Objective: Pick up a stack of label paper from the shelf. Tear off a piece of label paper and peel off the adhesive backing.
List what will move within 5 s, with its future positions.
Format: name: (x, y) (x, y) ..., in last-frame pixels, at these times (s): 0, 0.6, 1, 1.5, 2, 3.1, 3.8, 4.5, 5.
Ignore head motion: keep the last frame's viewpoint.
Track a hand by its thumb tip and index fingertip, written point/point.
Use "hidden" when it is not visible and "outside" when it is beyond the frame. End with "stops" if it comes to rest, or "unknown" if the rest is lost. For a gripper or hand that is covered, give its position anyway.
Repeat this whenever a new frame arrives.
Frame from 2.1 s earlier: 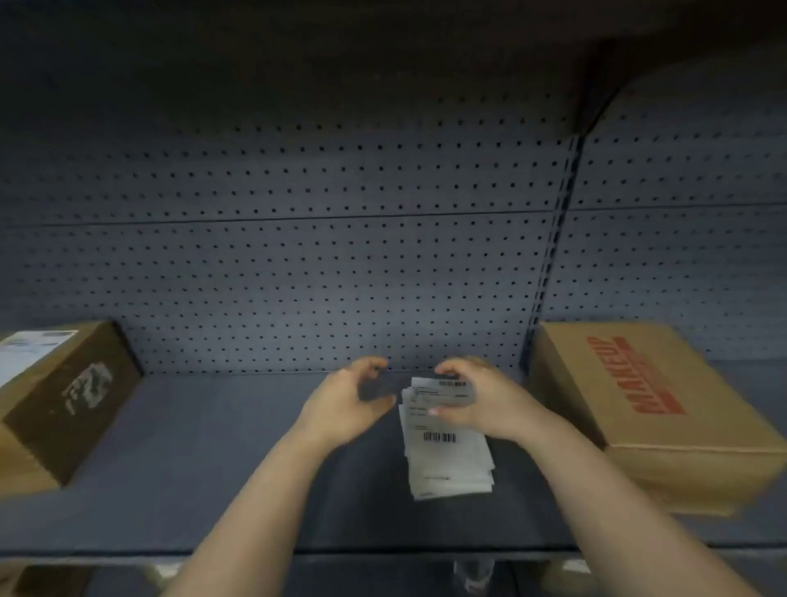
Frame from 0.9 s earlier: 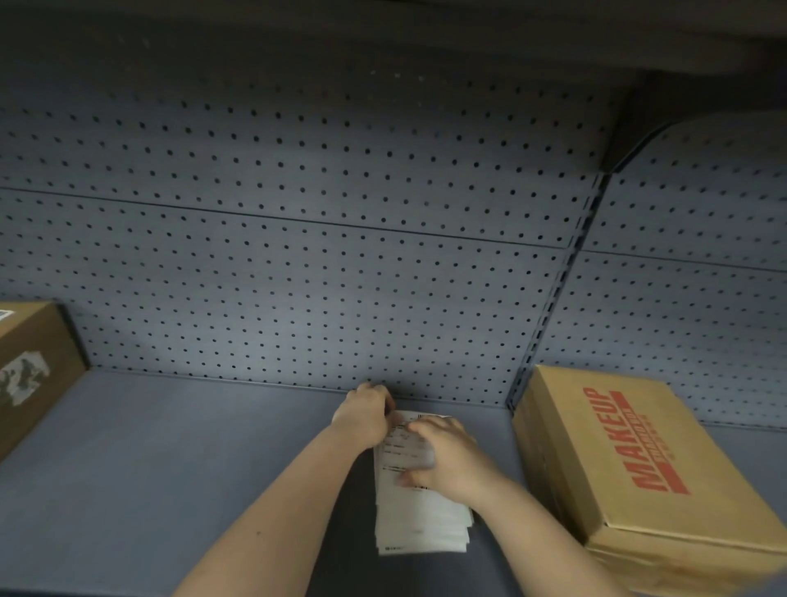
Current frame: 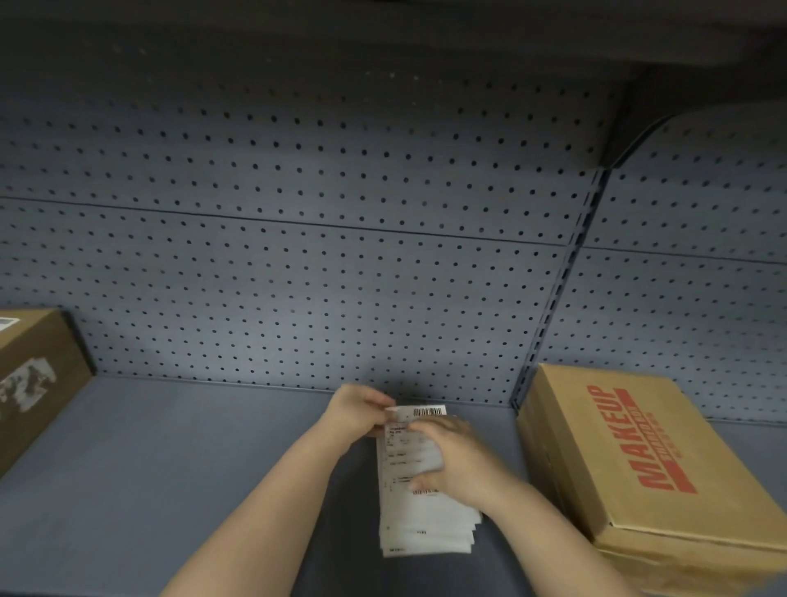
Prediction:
white printed shipping label: (416, 465) (450, 458) (468, 451) (493, 453) (498, 447) (520, 396) (538, 390) (556, 376) (584, 386)
translucent label backing sheet: hidden hidden (438, 429) (453, 436) (454, 432) (451, 408) (433, 387) (416, 388) (417, 402)
left hand: (394, 419)/(394, 405) (413, 383)/(385, 357) (432, 389)/(403, 364) (437, 368)/(401, 356) (445, 367)/(416, 354) (428, 385)/(418, 364) (380, 400)/(363, 387) (353, 416)/(330, 405) (349, 428)/(361, 417)
right hand: (404, 481)/(406, 416) (414, 394)/(410, 377) (443, 395)/(434, 383) (448, 377)/(445, 372) (461, 368)/(459, 368) (527, 358)/(524, 372) (560, 364)/(556, 379) (610, 364)/(598, 369) (656, 357)/(643, 362)

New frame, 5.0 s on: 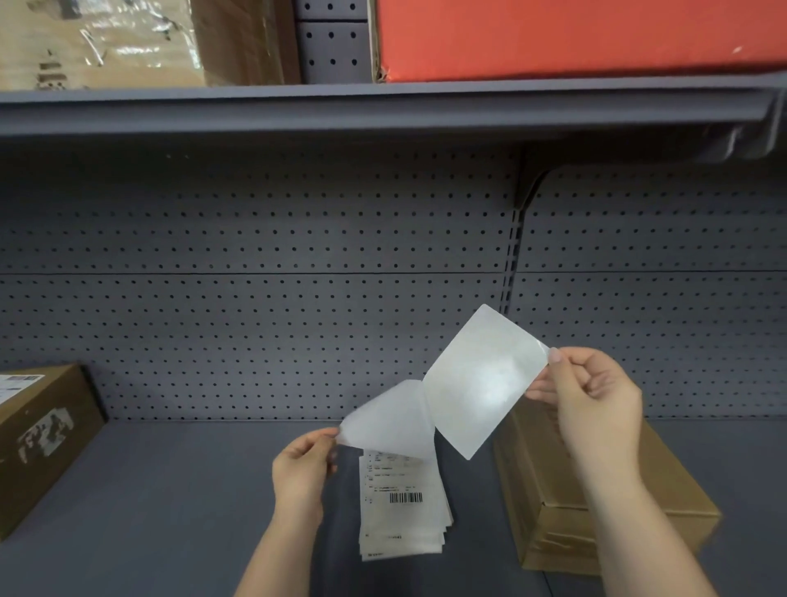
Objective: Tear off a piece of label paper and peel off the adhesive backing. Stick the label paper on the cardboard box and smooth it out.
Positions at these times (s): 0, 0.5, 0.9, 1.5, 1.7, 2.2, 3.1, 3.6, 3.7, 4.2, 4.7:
white printed shipping label: (483, 380) (515, 364) (491, 359) (565, 364) (583, 349) (612, 377) (601, 423) stops
translucent label backing sheet: (393, 422) (405, 459) (416, 450) (433, 436) stops
left hand: (328, 446)/(338, 436) (355, 442)/(366, 444) (435, 426)/(446, 385) (532, 374)/(540, 355) (556, 367)/(563, 342) (575, 372)/(581, 369) (565, 410)/(521, 358) (568, 407)/(552, 382) (558, 402)/(560, 382) (563, 433)/(578, 429) (538, 425)/(552, 417)
right hand: (556, 356)/(546, 361) (572, 340)/(563, 347) (541, 331)/(533, 338) (560, 322)/(559, 315) (614, 317)/(621, 304) (613, 370)/(615, 378) (604, 405)/(618, 423) (600, 408)/(621, 419) (607, 404)/(618, 405) (601, 442)/(593, 437) (623, 433)/(614, 422)

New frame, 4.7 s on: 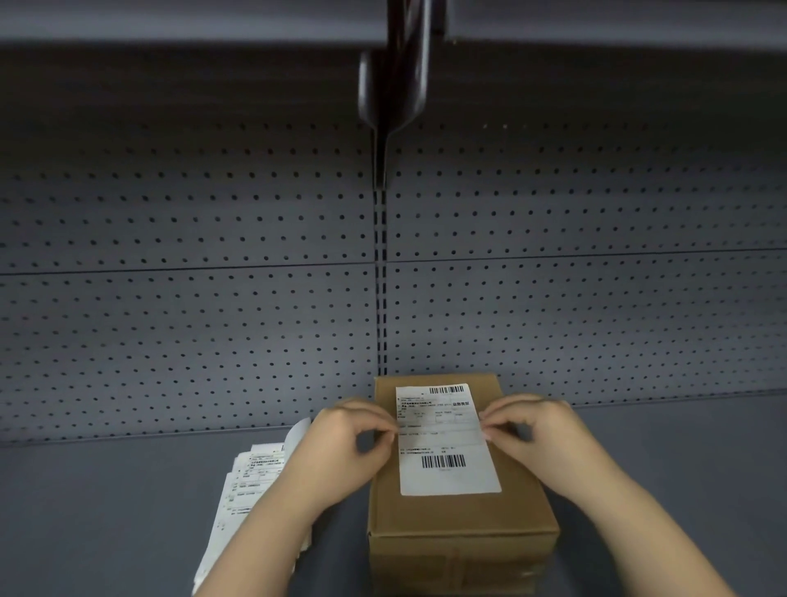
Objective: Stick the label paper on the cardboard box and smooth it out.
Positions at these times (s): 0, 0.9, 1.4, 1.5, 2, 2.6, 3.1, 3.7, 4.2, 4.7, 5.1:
left hand: (393, 435)/(408, 426) (390, 416)/(402, 406) (424, 391)/(436, 390) (427, 394)/(435, 395) (388, 401)/(398, 389) (433, 479)/(451, 458) (417, 487)/(433, 475) (421, 491)/(439, 480) (401, 504)/(411, 500) (387, 501)/(399, 478) (239, 443)/(258, 405)
right hand: (483, 438)/(473, 427) (478, 419)/(470, 413) (440, 394)/(429, 390) (441, 396)/(433, 393) (474, 401)/(465, 395) (454, 479)/(441, 466) (463, 484)/(451, 472) (475, 488)/(463, 477) (494, 511)/(482, 501) (505, 486)/(493, 483) (288, 433)/(279, 385)

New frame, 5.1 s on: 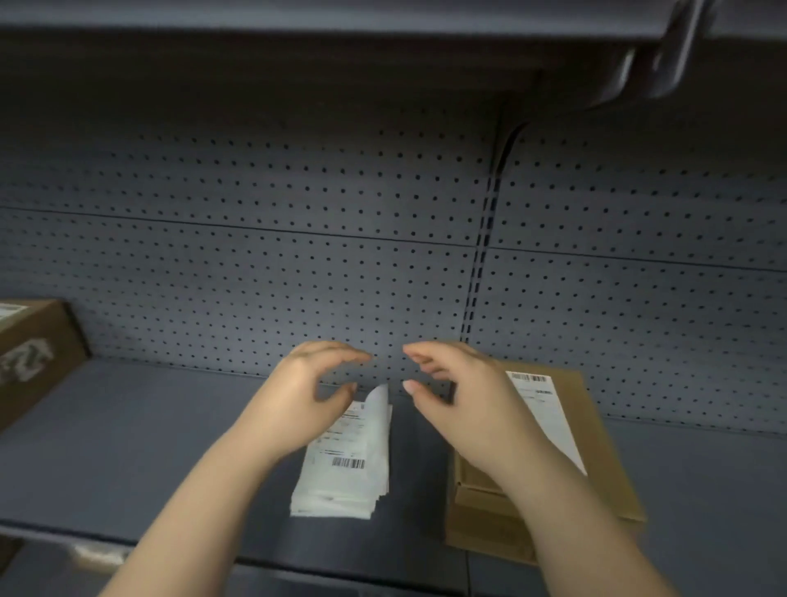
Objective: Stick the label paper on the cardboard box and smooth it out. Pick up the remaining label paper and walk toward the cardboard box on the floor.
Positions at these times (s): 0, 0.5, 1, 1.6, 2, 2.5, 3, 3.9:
translucent label backing sheet: (375, 421) (367, 411) (368, 403) (430, 339) outside hidden hidden outside
left hand: (351, 386)/(370, 356) (327, 416)/(348, 392) (333, 401)/(347, 378) (401, 340)/(413, 317) (768, 449)/(786, 408) unknown
right hand: (407, 381)/(400, 339) (354, 434)/(370, 397) (373, 432)/(372, 396) (451, 372)/(438, 330) outside unknown

